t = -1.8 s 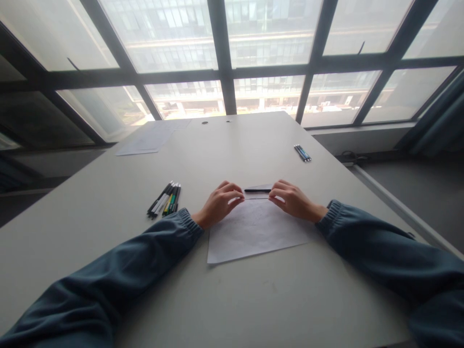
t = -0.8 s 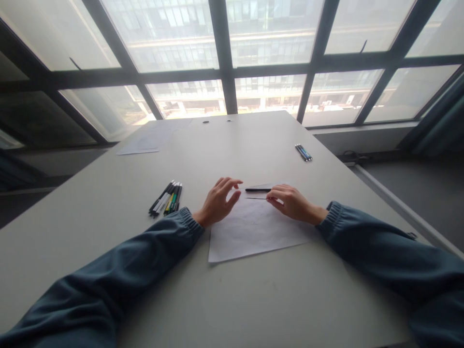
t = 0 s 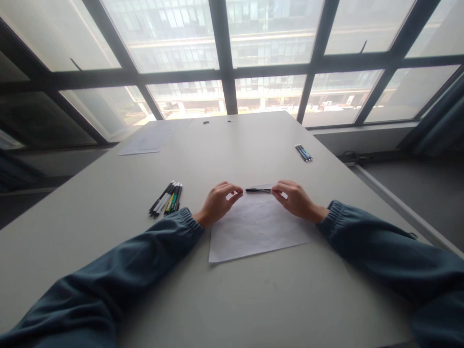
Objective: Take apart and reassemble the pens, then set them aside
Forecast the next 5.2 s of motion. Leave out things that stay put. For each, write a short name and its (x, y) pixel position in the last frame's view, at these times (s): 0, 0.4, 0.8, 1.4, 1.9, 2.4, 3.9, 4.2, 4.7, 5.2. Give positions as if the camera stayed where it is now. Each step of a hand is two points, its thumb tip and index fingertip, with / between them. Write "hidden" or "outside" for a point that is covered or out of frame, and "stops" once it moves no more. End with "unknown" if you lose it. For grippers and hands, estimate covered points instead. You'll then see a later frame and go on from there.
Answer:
black pen: (261, 189) (261, 189) (261, 189) (261, 189) (261, 189) (262, 190) (282, 184) (280, 185) (268, 192) (264, 193)
thin pen refill: (261, 191) (258, 195) (257, 197) (256, 200) (256, 203) (258, 204) (250, 187) (250, 189) (246, 193) hidden
left hand: (242, 194)/(242, 193) (244, 196)/(244, 195) (246, 198)/(246, 197) (247, 202)/(251, 200) (247, 205)/(249, 205) (248, 205)/(249, 206) (240, 192)/(241, 193) (240, 193)/(241, 193) (243, 196)/(244, 196) (244, 196)/(245, 197)
right hand: (274, 192)/(273, 196) (272, 196)/(270, 199) (271, 197)/(269, 201) (267, 200)/(267, 205) (265, 205)/(264, 207) (270, 191)/(268, 189) (289, 184)/(289, 185) (290, 185)/(288, 186) (279, 193)/(276, 193) (275, 194)/(272, 195)

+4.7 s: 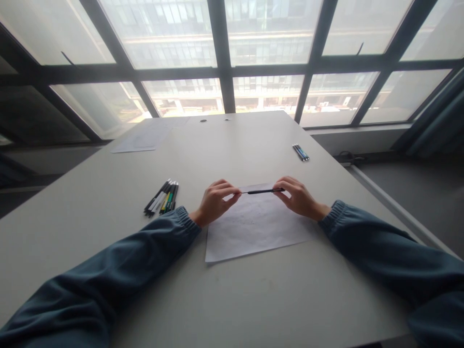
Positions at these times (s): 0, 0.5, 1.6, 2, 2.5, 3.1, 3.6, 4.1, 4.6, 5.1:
right hand: (276, 192)/(274, 193) (273, 194)/(270, 194) (271, 192)/(270, 194) (270, 193)/(269, 194) (271, 192)/(269, 193) (272, 193)/(269, 194) (271, 195)/(266, 194) stops

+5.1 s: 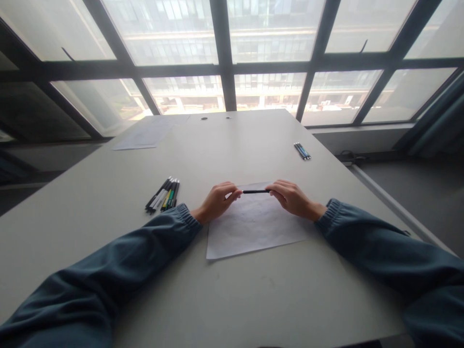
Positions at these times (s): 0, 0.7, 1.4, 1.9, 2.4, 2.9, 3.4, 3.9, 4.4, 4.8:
left hand: (242, 192)/(238, 200) (245, 200)/(244, 184) (240, 189)/(236, 201) (242, 193)/(240, 194) (242, 193)/(241, 188) (242, 191)/(238, 202) (244, 195)/(242, 195) (242, 193)/(242, 191) (241, 191)/(241, 202) (244, 196)/(241, 200)

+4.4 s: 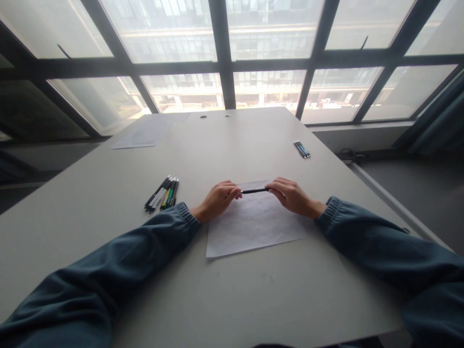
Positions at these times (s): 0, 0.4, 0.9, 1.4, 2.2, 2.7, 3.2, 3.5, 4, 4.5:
black pen: (258, 190) (259, 190) (260, 193) (262, 185) (286, 189) (288, 188) (275, 175) (285, 180) (278, 176) (273, 181)
right hand: (271, 192)/(264, 190) (271, 192)/(264, 191) (271, 192)/(264, 191) (273, 183)/(270, 181) (293, 162)/(297, 176) (291, 167)/(280, 169) (289, 163)/(277, 173) (278, 176)/(279, 179) (260, 179)/(266, 185) (256, 187)/(263, 189)

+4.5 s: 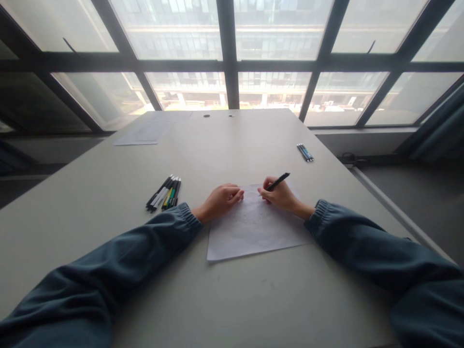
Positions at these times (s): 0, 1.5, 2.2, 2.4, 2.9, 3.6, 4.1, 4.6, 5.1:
black pen: (276, 184) (282, 182) (261, 183) (258, 182) (255, 185) (300, 160) (299, 158) (299, 153) (299, 153)
left hand: (243, 193)/(242, 202) (244, 192)/(243, 198) (243, 192)/(241, 196) (240, 187)/(237, 193) (234, 181)/(232, 191) (234, 180)/(237, 179) (235, 180)/(238, 183) (236, 181)/(238, 185) (237, 183)/(238, 189)
right hand: (258, 189)/(265, 191) (263, 182)/(265, 185) (281, 167)/(260, 181) (276, 170)/(264, 177) (275, 187)/(270, 190) (310, 168)/(310, 172) (305, 166)/(305, 168) (305, 162)/(304, 163) (304, 161)/(306, 163)

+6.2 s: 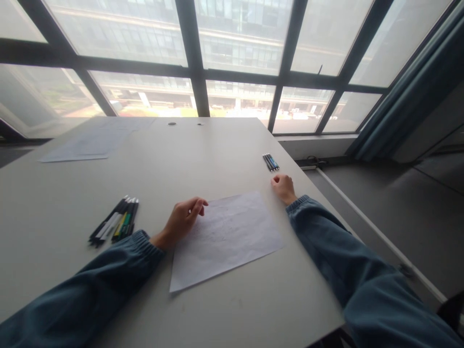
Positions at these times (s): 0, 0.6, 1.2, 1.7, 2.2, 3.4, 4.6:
green and black pen: (126, 220) (126, 220) (126, 220) (127, 215) (128, 209) (192, 216) (205, 189)
left hand: (203, 201)/(206, 208) (200, 201)/(204, 209) (192, 209)/(195, 205) (132, 206)/(123, 210) (135, 199)/(132, 203) (197, 196)/(198, 206) (185, 193)/(185, 192)
right hand: (273, 180)/(272, 183) (266, 189)/(262, 187) (249, 198)/(244, 196) (245, 195)/(240, 193) (241, 196)/(236, 195) (244, 189)/(239, 190) (225, 186)/(222, 187)

